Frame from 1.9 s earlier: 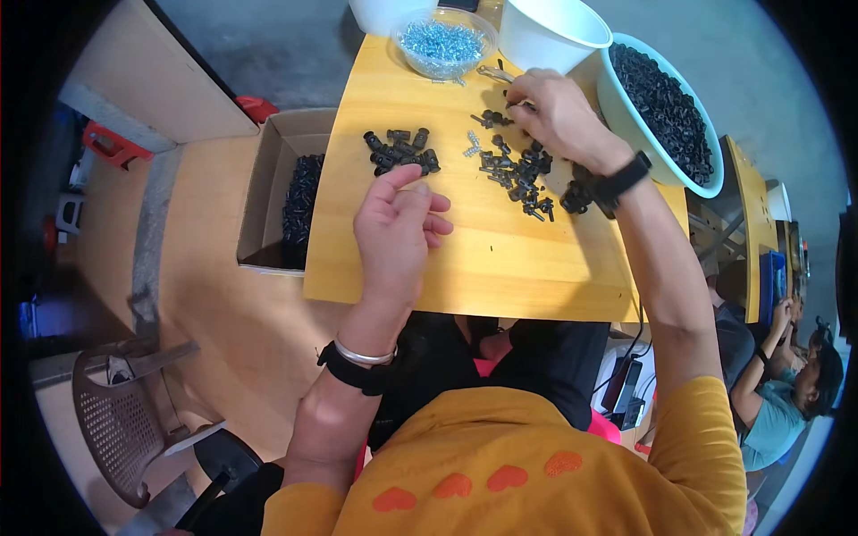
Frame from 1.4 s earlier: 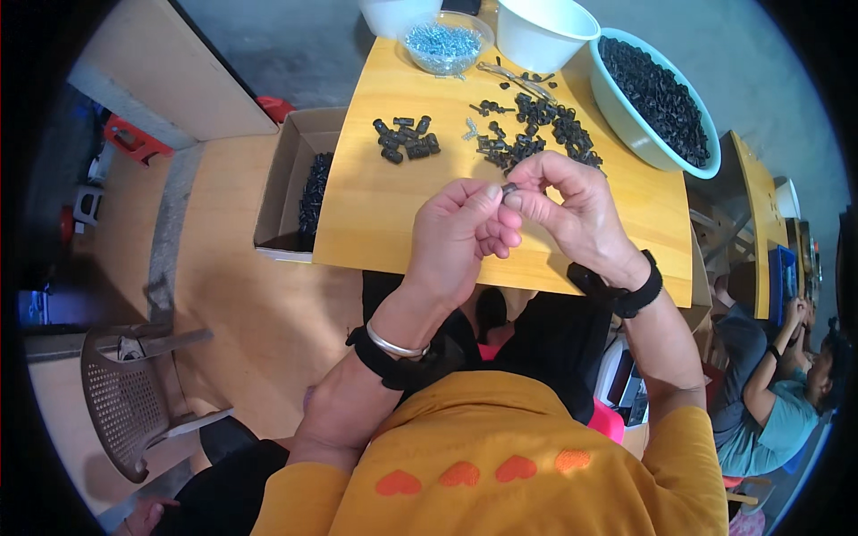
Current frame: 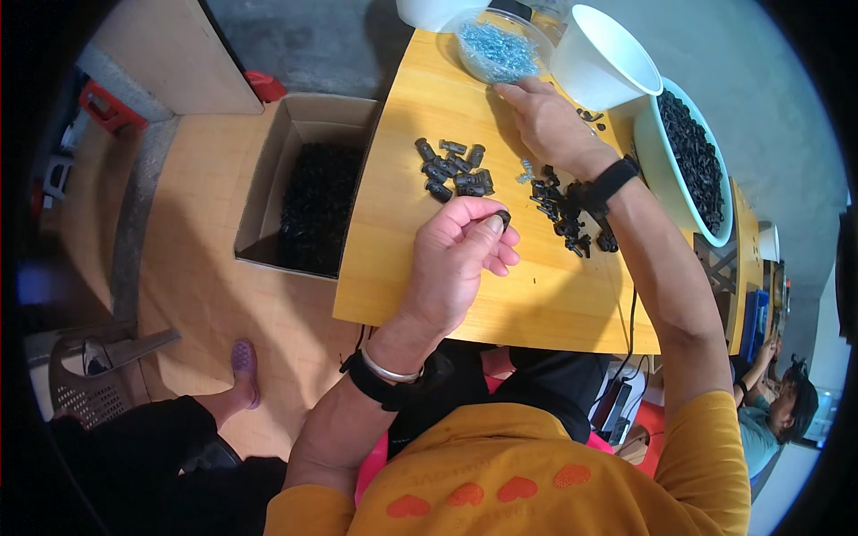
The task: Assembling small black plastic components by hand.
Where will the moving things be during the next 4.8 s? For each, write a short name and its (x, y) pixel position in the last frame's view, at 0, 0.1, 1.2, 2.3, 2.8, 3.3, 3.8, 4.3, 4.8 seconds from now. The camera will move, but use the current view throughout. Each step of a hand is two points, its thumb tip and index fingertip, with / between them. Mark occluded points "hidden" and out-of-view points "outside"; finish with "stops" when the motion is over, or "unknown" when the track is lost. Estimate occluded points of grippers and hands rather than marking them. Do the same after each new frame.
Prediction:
black plastic barrel housing: (501, 218) (504, 221) (507, 211) (559, 291) (567, 314) (576, 306) (549, 240) stops
small metal spring: hidden hidden (564, 159) (570, 296) (575, 324) hidden hidden hidden hidden
left hand: (495, 218)/(505, 212) (497, 222)/(507, 213) (502, 212)/(508, 207) (558, 300)/(565, 284) (560, 314)/(574, 305) (572, 305)/(577, 289) (550, 245)/(553, 240) stops
right hand: (516, 116)/(495, 92) (517, 107)/(501, 89) (574, 172)/(579, 177) (576, 300)/(578, 292) (581, 335)/(584, 323) (584, 320)/(594, 309) (639, 240)/(640, 236) (592, 210)/(586, 193) (598, 202)/(596, 187)

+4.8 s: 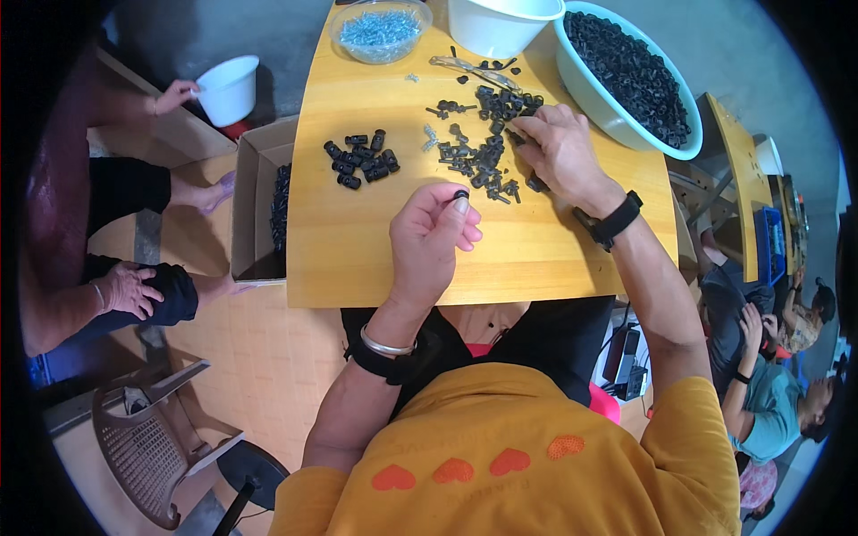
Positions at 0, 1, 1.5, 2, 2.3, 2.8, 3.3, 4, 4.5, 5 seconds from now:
black plastic barrel housing: (460, 196) (464, 196) (493, 221) (493, 234) (487, 229) (485, 226) (487, 229) (488, 235) (488, 238) (491, 249)
small black plastic plunger: hidden (507, 134) (504, 212) (495, 227) (486, 224) (486, 223) (486, 222) (486, 227) (488, 231) (494, 236)
left hand: (461, 200)/(466, 196) (466, 200)/(470, 192) (490, 229)/(495, 214) (490, 242)/(494, 227) (487, 233)/(488, 224) (484, 232)/(491, 228) (481, 233)/(490, 231) (479, 235)/(490, 238) (479, 237)/(491, 240) (482, 238)/(491, 250)
right hand: (527, 146)/(520, 131) (515, 139)/(511, 132) (516, 202)/(499, 199) (505, 219)/(493, 221) (496, 222)/(489, 219) (490, 226)/(486, 218) (497, 233)/(492, 223) (488, 260)/(491, 223) (485, 261)/(491, 226) (488, 261)/(494, 231)

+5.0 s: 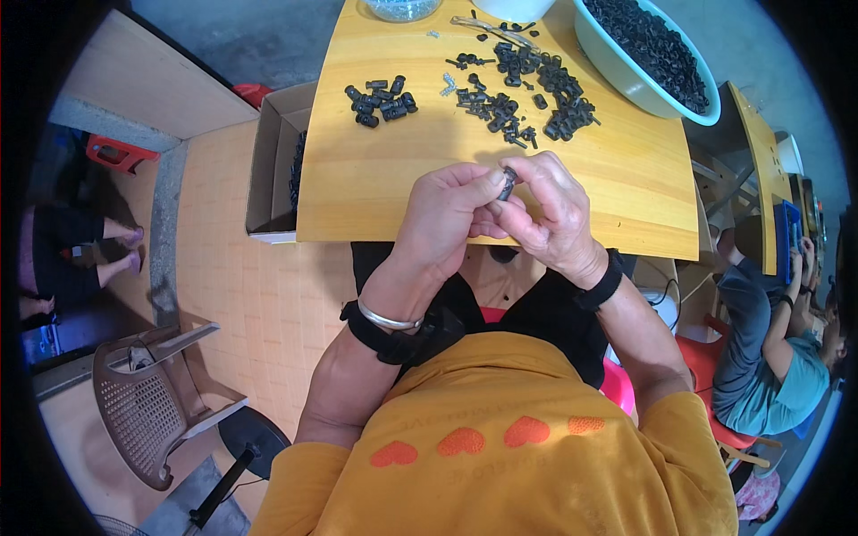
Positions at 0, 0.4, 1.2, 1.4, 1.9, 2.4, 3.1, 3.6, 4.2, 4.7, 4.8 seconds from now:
black plastic barrel housing: (507, 185) (507, 185) (507, 183) (513, 186) (509, 184) (506, 188) (506, 180) (498, 174) (383, 127) stops
left hand: (498, 172)/(507, 188) (494, 172)/(507, 187) (498, 172)/(512, 180) (503, 173)/(517, 182) (502, 173)/(511, 184) (498, 177)/(512, 183) (483, 167)/(498, 182) (490, 170)/(499, 182) (379, 132)/(375, 130) (455, 120)/(460, 120) (464, 125)/(470, 125)
right hand: (504, 199)/(509, 166) (504, 200)/(510, 167) (511, 199)/(509, 165) (529, 174)/(509, 170) (513, 192)/(513, 173) (502, 207)/(509, 169) (501, 197)/(508, 167) (490, 199)/(495, 153) (580, 147)/(579, 128) (559, 103)/(563, 103) (545, 104)/(553, 105)

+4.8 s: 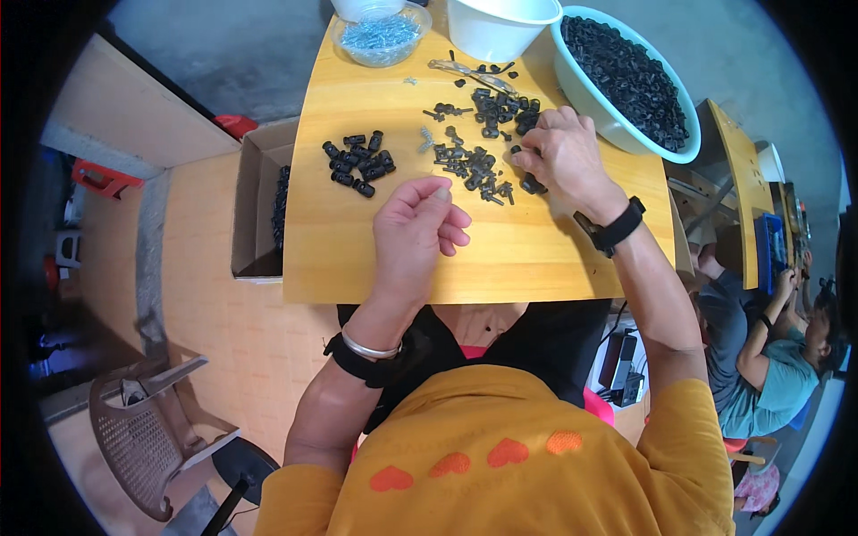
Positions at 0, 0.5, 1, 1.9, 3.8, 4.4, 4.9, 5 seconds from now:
black plastic barrel housing: (516, 151) (500, 234) (492, 247) (435, 200) (451, 184) (470, 232) (512, 305) (517, 308)
small metal spring: (410, 80) (410, 80) (410, 80) (410, 80) (410, 80) (472, 161) (514, 225) (513, 225)
left hand: (443, 188)/(449, 185) (485, 218)/(491, 216) (476, 233)/(490, 229) (443, 199)/(453, 203) (451, 189)/(448, 182) (472, 226)/(471, 214) (505, 293)/(510, 275) (508, 297)/(514, 279)
right hand: (524, 154)/(532, 154) (504, 239)/(504, 230) (506, 244)/(498, 230) (439, 71)/(440, 68) (592, 247)/(589, 254) (541, 293)/(537, 287) (538, 280)/(533, 269) (535, 285)/(529, 276)

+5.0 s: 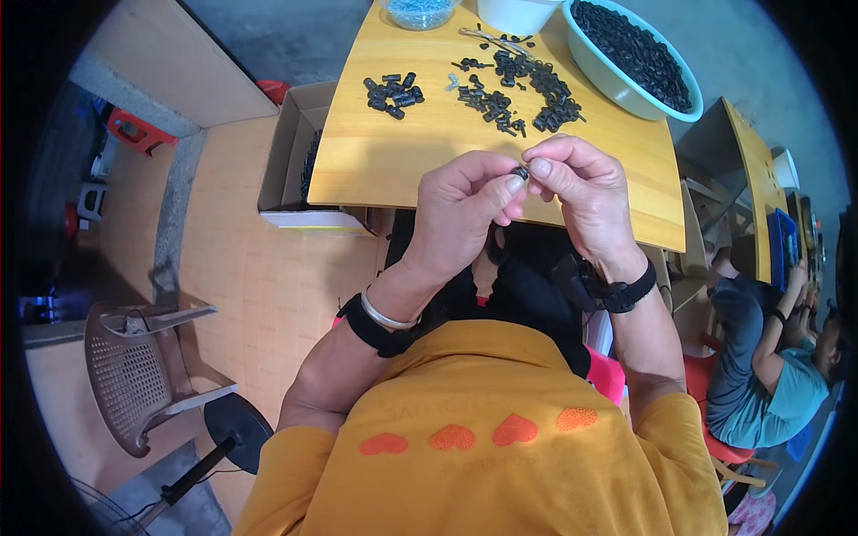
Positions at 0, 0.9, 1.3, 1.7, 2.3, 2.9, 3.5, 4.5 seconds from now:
black plastic barrel housing: (520, 174) (509, 161) (494, 135) (489, 132) (491, 135) (491, 136) (505, 135) (501, 137)
small black plastic plunger: hidden hidden hidden hidden hidden (463, 71) (510, 125) (502, 131)
left hand: (514, 181)/(519, 169) (506, 161)/(512, 166) (492, 136)/(498, 139) (488, 132)/(491, 135) (489, 136)/(494, 137) (487, 137)/(492, 135) (501, 139)/(504, 134) (498, 138)/(504, 145)
right hand: (538, 165)/(532, 158) (545, 187)/(531, 165) (596, 140)/(592, 137) (542, 96)/(533, 86) (502, 82)/(496, 80) (481, 80)/(480, 77) (516, 114)/(509, 121) (510, 131)/(509, 132)

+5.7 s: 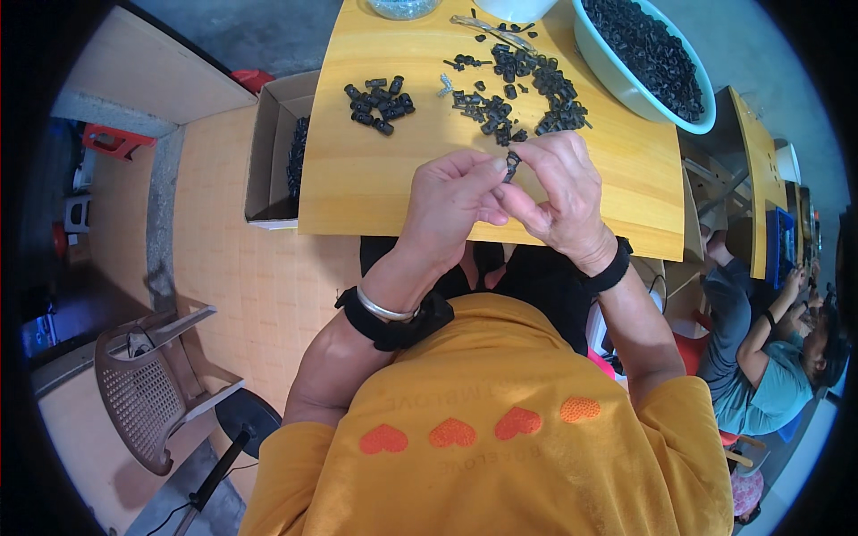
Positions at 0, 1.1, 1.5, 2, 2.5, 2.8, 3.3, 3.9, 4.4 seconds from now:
black plastic barrel housing: (511, 169) (509, 183) (488, 171) (374, 121) (378, 118) (378, 118) hidden hidden hidden
small black plastic plunger: (513, 158) (510, 175) (492, 162) hidden hidden hidden hidden hidden hidden
black plastic barrel housing: hidden hidden hidden hidden hidden hidden (549, 109) (544, 135) (527, 155)
left hand: (497, 162)/(507, 169) (497, 170)/(506, 184) (474, 161)/(487, 173) (376, 127)/(379, 119) (403, 132)/(399, 119) (406, 136)/(407, 123) (441, 125)/(447, 120) (466, 100)/(466, 96) (449, 92)/(446, 88)
right hand: (505, 184)/(520, 152) (502, 196)/(516, 168) (489, 190)/(499, 156) (529, 120)/(528, 105) (501, 44)/(501, 40) (489, 40)/(499, 41) (553, 98)/(556, 112) (547, 130)/(547, 138) (533, 159)/(539, 156)

